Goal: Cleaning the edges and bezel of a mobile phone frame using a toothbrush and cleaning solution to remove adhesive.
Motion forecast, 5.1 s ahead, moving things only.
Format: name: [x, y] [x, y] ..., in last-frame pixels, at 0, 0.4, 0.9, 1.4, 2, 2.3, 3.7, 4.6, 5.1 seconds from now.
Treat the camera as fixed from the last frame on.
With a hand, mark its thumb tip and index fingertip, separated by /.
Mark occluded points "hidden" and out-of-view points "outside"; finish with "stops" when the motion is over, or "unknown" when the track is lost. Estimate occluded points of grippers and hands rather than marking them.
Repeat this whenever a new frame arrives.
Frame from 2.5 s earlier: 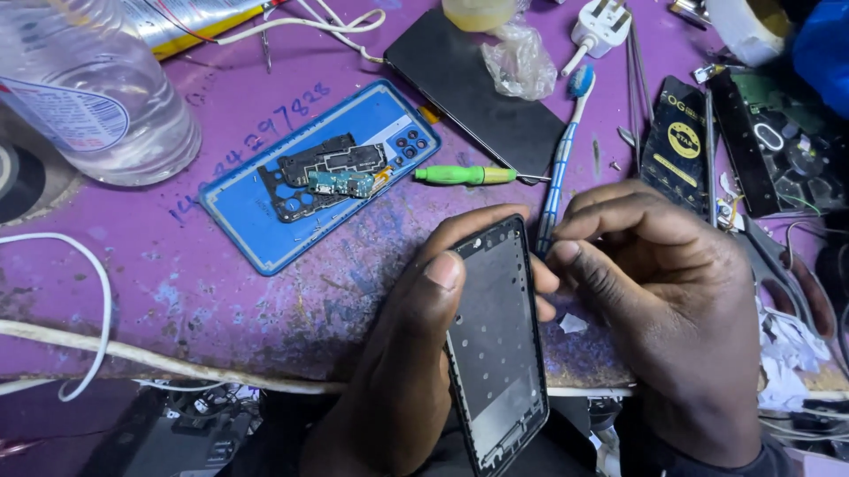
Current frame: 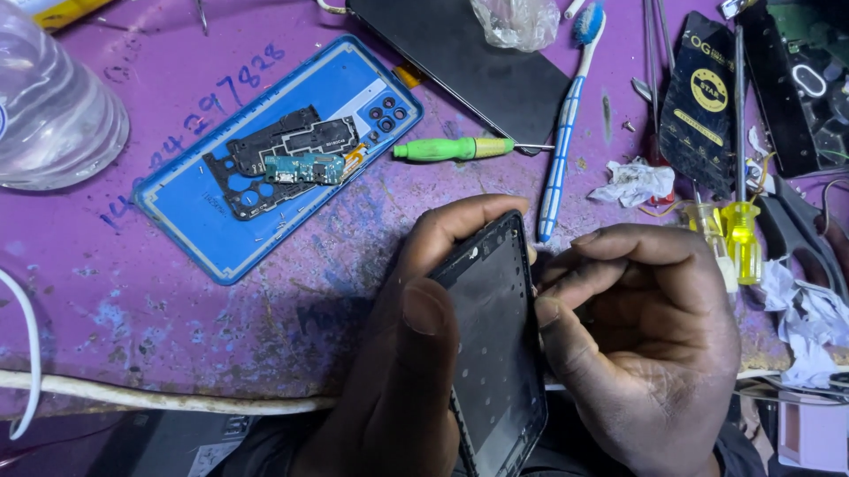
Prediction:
black phone frame: [494, 347] [498, 352] [501, 364] [516, 392] [536, 391] [542, 407] [538, 408] [535, 336] [558, 340]
small razor blade: [543, 269] [545, 267] [546, 281] [548, 295] [565, 285] [559, 289] [576, 277] [608, 311] [612, 276]
left hand: [422, 296]/[530, 214] [428, 306]/[539, 219] [430, 343]/[534, 233] [517, 370]/[533, 222] [536, 309]/[547, 245] [548, 303]/[569, 279] [562, 299]/[571, 286] [478, 247]/[477, 177] [523, 273]/[539, 211]
right hand: [544, 296]/[592, 252] [548, 295]/[586, 254] [548, 300]/[568, 257] [558, 304]/[600, 266] [581, 297]/[633, 254] [579, 296]/[648, 249] [573, 295]/[581, 298] [616, 320]/[620, 323] [623, 277]/[634, 289]

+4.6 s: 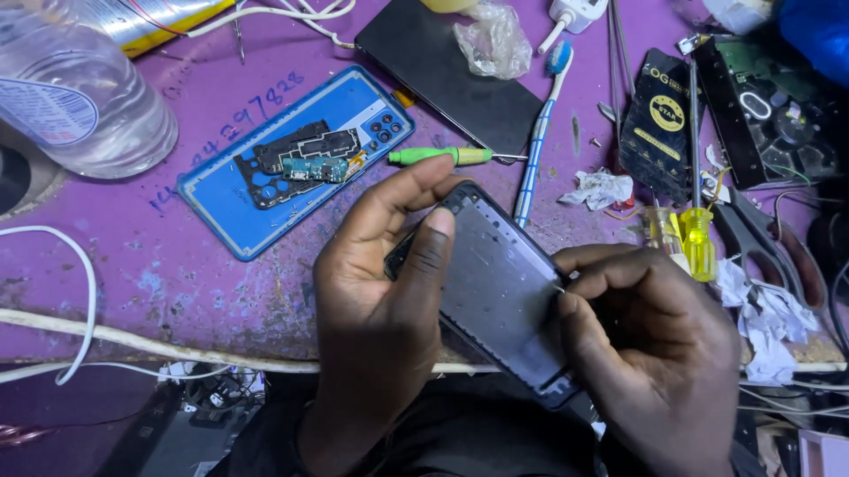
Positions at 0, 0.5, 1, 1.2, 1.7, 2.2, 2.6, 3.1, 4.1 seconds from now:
black phone frame: [494, 294] [511, 297] [491, 283] [491, 283] [490, 282] [485, 281] [481, 281] [475, 280] [471, 286]
small razor blade: [564, 286] [564, 254] [532, 237] [530, 237] [527, 237] [519, 232] [513, 231] [503, 225] [496, 225]
left hand: [445, 217]/[450, 168] [480, 238]/[501, 197] [458, 235]/[485, 201] [456, 234]/[485, 200] [456, 238]/[485, 200] [454, 241]/[487, 202] [452, 239]/[486, 202] stops
right hand: [570, 293]/[574, 297] [572, 254]/[582, 264] [541, 240]/[553, 251] [537, 239]/[551, 247] [535, 234]/[548, 248] [525, 229]/[538, 242] [518, 226]/[528, 241] [512, 225]/[517, 240] [507, 220]/[514, 237]

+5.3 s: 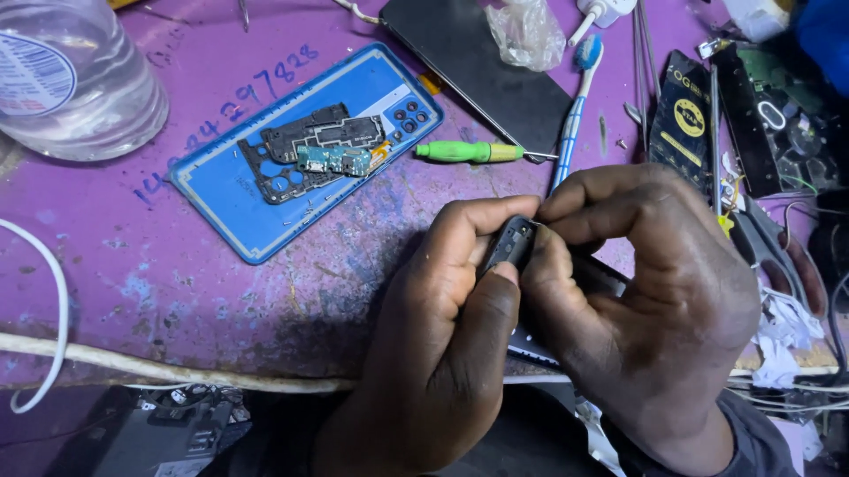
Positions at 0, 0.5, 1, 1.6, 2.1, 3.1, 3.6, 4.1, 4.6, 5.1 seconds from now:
black phone frame: [528, 302] [528, 301] [529, 309] [528, 309] [533, 315] [531, 315] [544, 324] [574, 320] [580, 331] [579, 323]
small razor blade: [536, 223] [540, 223] [550, 229] [548, 228] [542, 227] [533, 223] [530, 236] [580, 246] stops
left hand: [507, 266]/[541, 205] [507, 261]/[541, 203] [506, 262]/[541, 200] [505, 264]/[538, 199] [513, 268]/[543, 208] [507, 274]/[535, 204] [509, 269]/[540, 206] [530, 273]/[561, 208] [572, 280]/[567, 266] [565, 268]/[564, 259]
right hand: [554, 221]/[560, 242] [554, 222]/[563, 243] [558, 226]/[569, 247] [559, 227]/[568, 246] [558, 224]/[567, 246] [551, 220]/[557, 237] [540, 224]/[551, 239] [581, 245]/[606, 249] [577, 259]/[597, 262] [569, 264]/[584, 255]

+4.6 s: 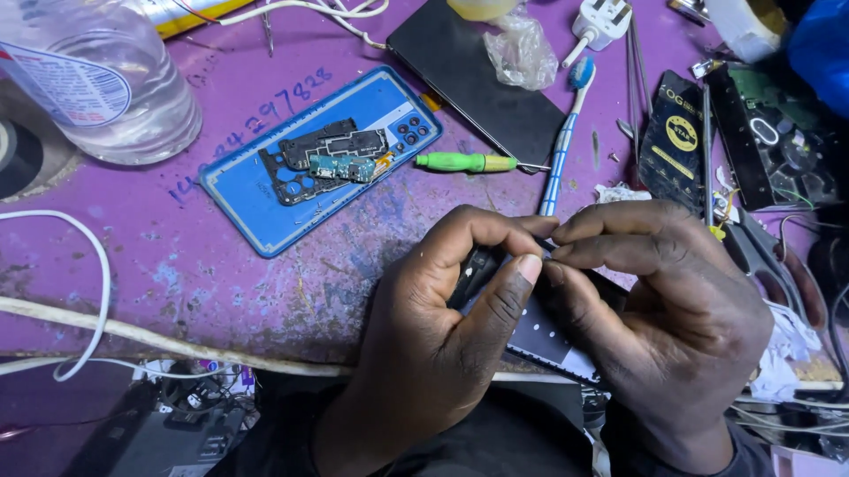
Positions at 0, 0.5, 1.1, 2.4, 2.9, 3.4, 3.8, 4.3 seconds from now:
black phone frame: [541, 315] [543, 309] [540, 297] [531, 289] stops
left hand: [531, 267]/[533, 258] [530, 259]/[533, 253] [510, 266]/[535, 237] [515, 265]/[535, 223] stops
right hand: [548, 255]/[566, 259] [542, 260]/[556, 252] [574, 251]/[581, 260] [561, 245]/[569, 264] [571, 252]/[585, 274] [572, 251]/[585, 273] [560, 245]/[571, 262] [568, 249]/[581, 268]

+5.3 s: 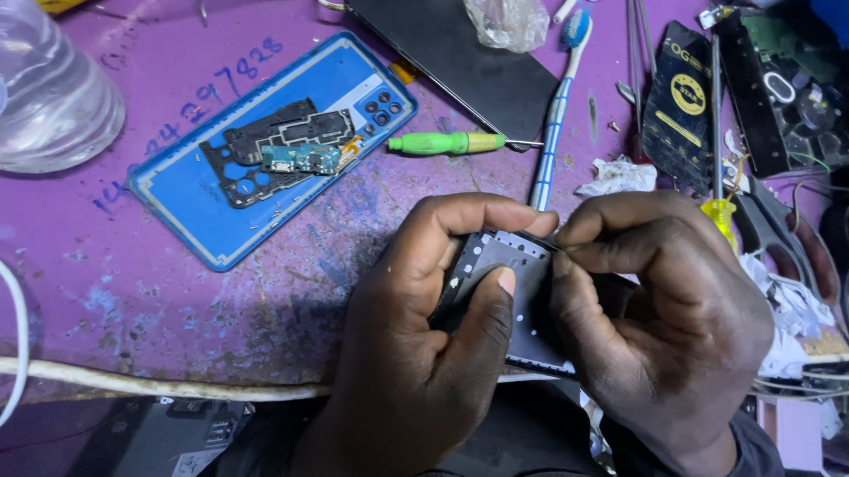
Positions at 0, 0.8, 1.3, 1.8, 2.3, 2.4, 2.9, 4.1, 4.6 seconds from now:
black phone frame: [533, 305] [525, 306] [525, 301] [520, 300] [515, 299] [514, 300] [520, 301] [514, 300] [512, 299]
small razor blade: [553, 244] [532, 238] [535, 237] [523, 233] [517, 231] [517, 231] [523, 235] [521, 232] [519, 230]
left hand: [503, 273]/[528, 220] [497, 280]/[523, 218] [500, 277]/[516, 206] [506, 279]/[511, 190] [503, 280]/[514, 191] [502, 281]/[514, 192] stops
right hand: [563, 242]/[580, 268] [549, 239]/[563, 259] [551, 239]/[568, 262] [542, 238]/[561, 260] [538, 236]/[555, 258] stops

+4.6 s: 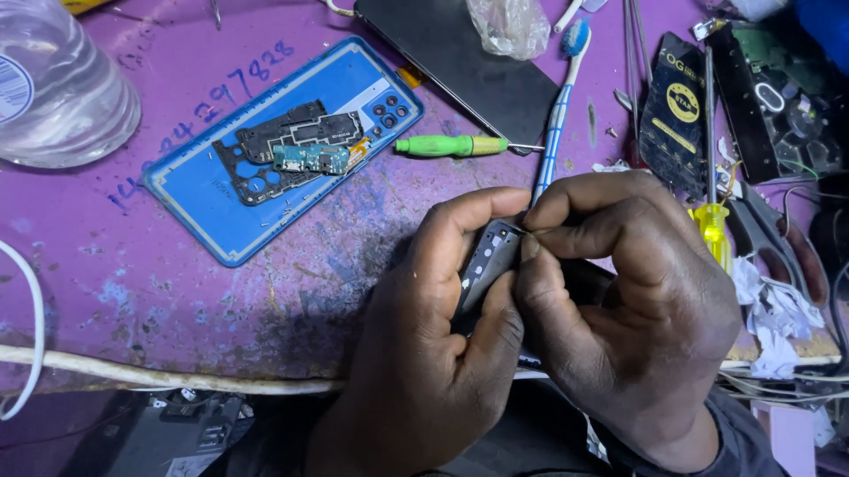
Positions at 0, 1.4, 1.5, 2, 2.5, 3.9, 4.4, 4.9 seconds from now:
black phone frame: [516, 294] [541, 315] [539, 313] [529, 300] [524, 298] [515, 300] stops
small razor blade: [523, 229] [546, 252] [540, 255] [529, 230] [525, 228] [522, 228] stops
left hand: [510, 277]/[520, 198] [525, 259]/[532, 254] [523, 260]/[532, 253] [503, 280]/[521, 196] [504, 274]/[521, 192] [499, 282]/[520, 212] stops
right hand: [542, 230]/[557, 258] [544, 265]/[560, 252] [544, 259]/[559, 251] [542, 225]/[558, 224] [540, 219]/[553, 226] [542, 227]/[549, 235] [538, 225]/[546, 232] [535, 223]/[545, 231]

